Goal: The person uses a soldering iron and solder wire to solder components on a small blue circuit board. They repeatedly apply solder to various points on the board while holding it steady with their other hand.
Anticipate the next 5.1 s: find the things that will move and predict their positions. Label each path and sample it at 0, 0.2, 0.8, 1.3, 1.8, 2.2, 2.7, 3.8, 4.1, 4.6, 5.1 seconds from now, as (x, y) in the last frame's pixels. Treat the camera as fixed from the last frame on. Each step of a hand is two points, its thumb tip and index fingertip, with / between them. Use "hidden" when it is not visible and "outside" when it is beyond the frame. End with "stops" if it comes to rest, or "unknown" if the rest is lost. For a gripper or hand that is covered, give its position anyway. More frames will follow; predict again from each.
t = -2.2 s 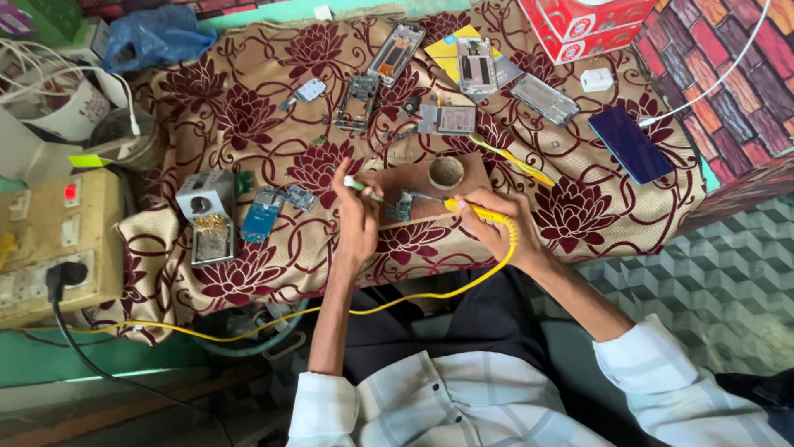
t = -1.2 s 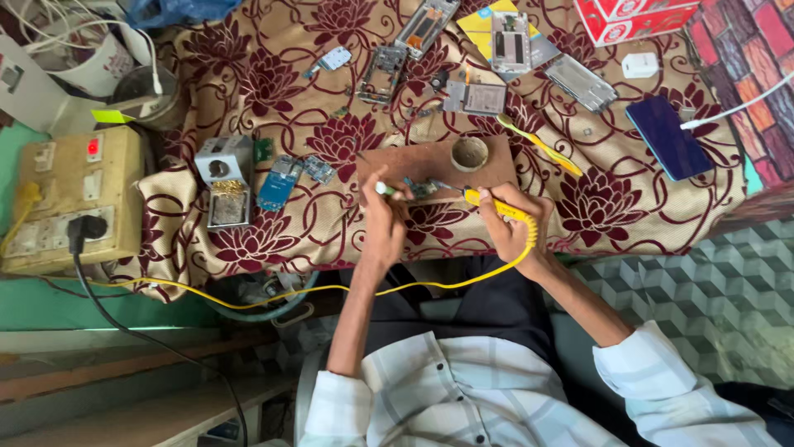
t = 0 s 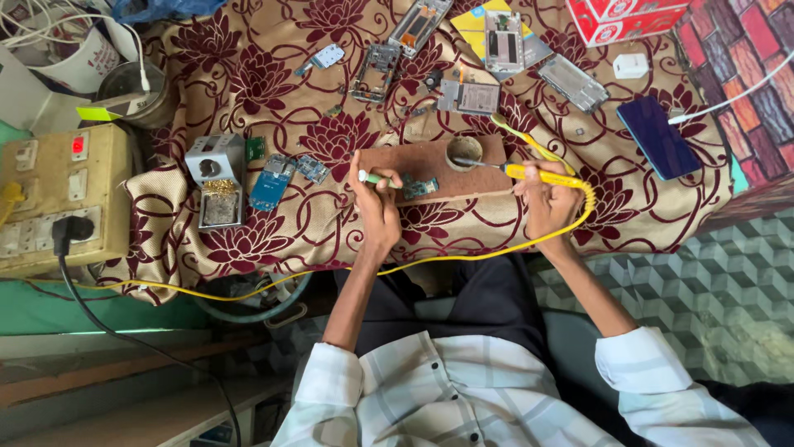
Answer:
yellow soldering iron: (525, 173) (532, 164) (536, 205) (540, 217) (523, 186) (525, 193) (525, 192) (492, 142) (489, 139) (469, 133) (487, 156)
right hand: (532, 168)/(528, 165) (538, 172)/(533, 162) (573, 204)/(541, 189) (541, 224)/(538, 211) (539, 184)/(527, 187) (542, 185)/(527, 187) (538, 186)/(527, 192) (469, 145)/(489, 156) (470, 142)/(477, 156) (448, 134)/(461, 145) (467, 146)/(483, 170)

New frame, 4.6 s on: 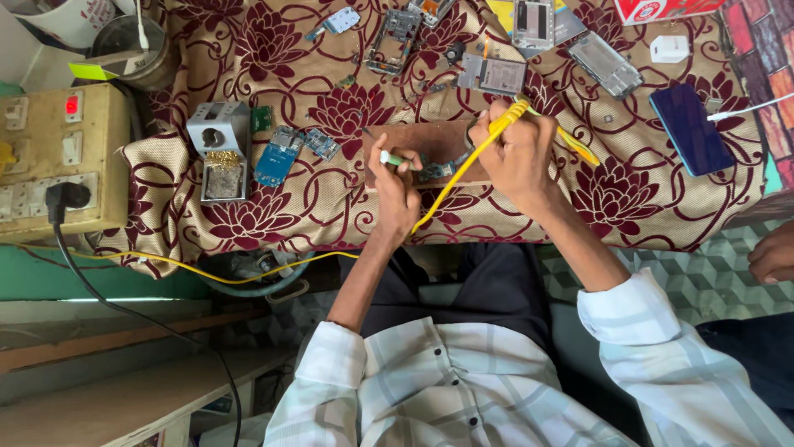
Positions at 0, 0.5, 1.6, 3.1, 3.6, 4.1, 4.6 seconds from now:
yellow soldering iron: (499, 125) (517, 152) (553, 165) (550, 209) (541, 210) (532, 210) (533, 212)
right hand: (475, 125)/(488, 138) (494, 140)/(510, 167) (558, 161)/(552, 160) (561, 217)/(556, 205) (547, 213)/(543, 204) (538, 216)/(536, 207) (537, 216)/(535, 205)

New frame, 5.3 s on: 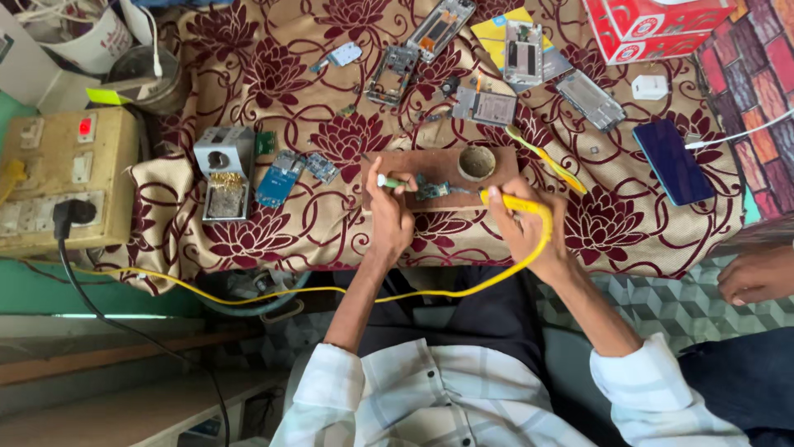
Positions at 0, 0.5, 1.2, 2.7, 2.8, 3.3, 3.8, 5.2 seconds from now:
yellow soldering iron: (496, 199) (498, 161) (535, 186) (526, 218) (525, 220) (524, 220) (524, 220) (504, 196)
right hand: (493, 192)/(505, 202) (489, 153)/(501, 170) (541, 174)/(536, 184) (544, 218)/(527, 209) (543, 218)/(527, 210) (544, 218)/(526, 211) (543, 218)/(526, 212) (511, 187)/(514, 194)

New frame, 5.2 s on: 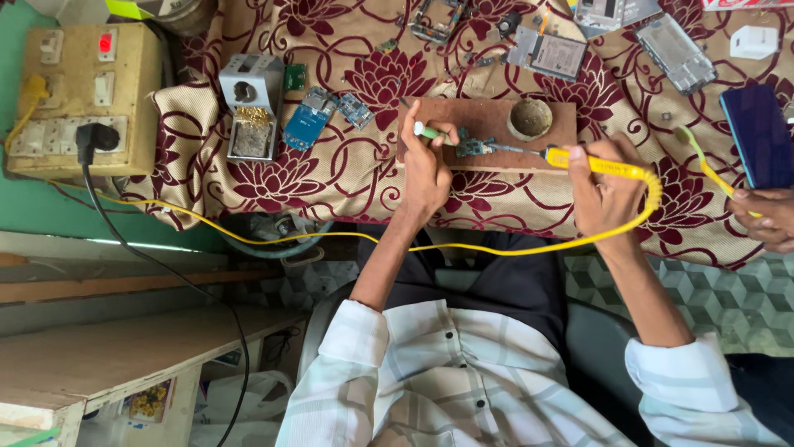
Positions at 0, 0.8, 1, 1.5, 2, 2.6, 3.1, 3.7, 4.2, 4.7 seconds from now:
yellow soldering iron: (564, 159) (547, 110) (553, 116) (558, 149) (552, 150) (541, 137) (569, 150) (600, 144) (604, 161) (561, 187)
green screwdriver with white cap: (432, 133) (433, 132) (432, 131) (430, 135) (428, 133) (426, 138) (432, 139) (429, 139) (412, 137) (414, 149)
left hand: (434, 160)/(416, 104) (434, 157)/(415, 100) (432, 160)/(412, 98) (430, 156)/(412, 102) (428, 150)/(415, 104) (426, 154)/(408, 107) (434, 154)/(419, 112) (429, 157)/(417, 109) (419, 138)/(399, 112) (416, 152)/(405, 127)
right hand: (576, 149)/(577, 158) (540, 107)/(557, 111) (547, 115)/(561, 130) (570, 139)/(586, 156) (552, 141)/(570, 149) (538, 130)/(535, 143) (581, 134)/(585, 163) (620, 130)/(613, 152) (622, 162)/(610, 164) (569, 194)/(568, 181)

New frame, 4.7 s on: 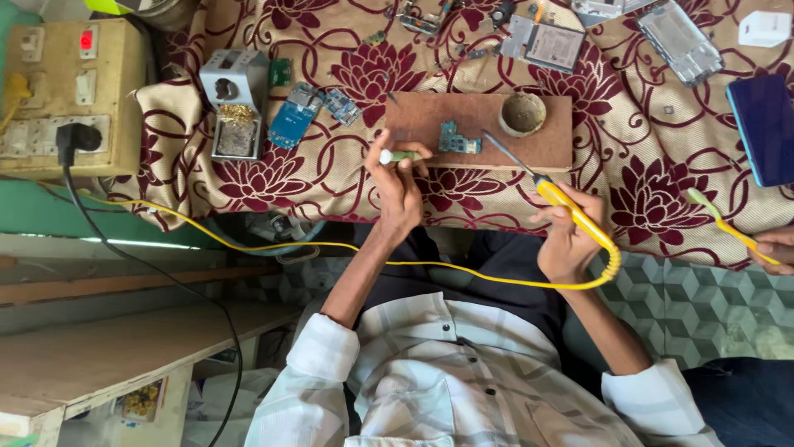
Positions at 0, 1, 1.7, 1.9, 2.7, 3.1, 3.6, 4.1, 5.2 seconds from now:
yellow soldering iron: (555, 196) (530, 204) (532, 193) (530, 196) (512, 203) (544, 201) (564, 206) (552, 211) (515, 212)
green screwdriver with white cap: (401, 156) (425, 155) (422, 148) (419, 160) (416, 167) (436, 166) (432, 154) (419, 169) (388, 144)
small blue-green circuit board: (459, 143) (457, 149) (462, 151) (459, 144) (465, 148) (492, 145) (455, 151) (446, 143) (446, 143)
left hand: (403, 159)/(390, 134) (418, 168)/(421, 129) (416, 156)/(418, 117) (408, 174)/(412, 134) (400, 183)/(410, 151) (431, 175)/(434, 154) (420, 171)/(430, 144) (411, 174)/(418, 157) (384, 156)/(387, 140)
right hand: (561, 204)/(562, 189) (536, 212)/(537, 197) (533, 198)/(536, 182) (529, 197)/(533, 186) (508, 207)/(517, 193) (550, 208)/(552, 197) (574, 215)/(574, 199) (560, 216)/(562, 202) (520, 222)/(524, 203)

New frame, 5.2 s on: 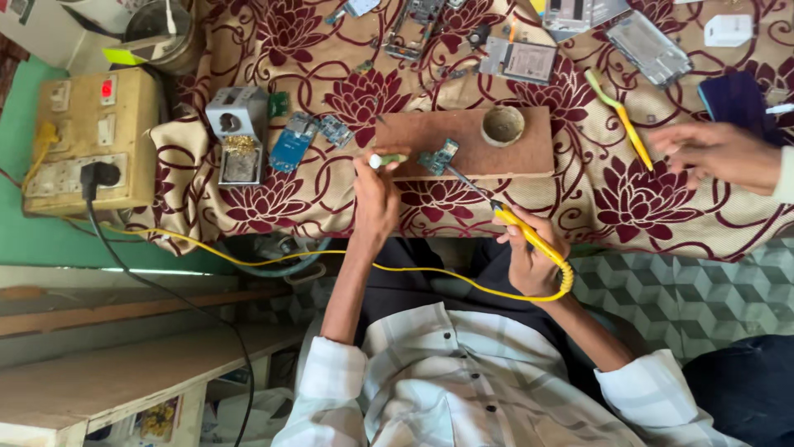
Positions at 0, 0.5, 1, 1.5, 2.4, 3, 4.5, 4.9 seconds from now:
yellow soldering iron: (511, 220) (536, 224) (532, 227) (542, 219) (542, 216) (553, 218) (546, 230) (572, 226)
green screwdriver with white cap: (388, 160) (422, 162) (424, 154) (427, 154) (424, 155) (414, 165) (415, 161) (421, 162)
small blue-green circuit board: (438, 158) (456, 155) (465, 170) (467, 165) (462, 166) (454, 169) (461, 166) (463, 169)
left hand: (386, 172)/(387, 157) (419, 171)/(419, 161) (420, 154)/(424, 142) (426, 156)/(435, 149) (418, 165)/(424, 152) (411, 162)/(414, 157) (416, 161)/(417, 153) (418, 161)/(419, 157)
right hand: (516, 229)/(519, 211) (538, 230)/(540, 212) (535, 232)/(535, 216) (551, 228)/(550, 215) (551, 223)/(548, 209) (558, 227)/(558, 212) (554, 232)/(552, 224) (579, 232)/(580, 217)

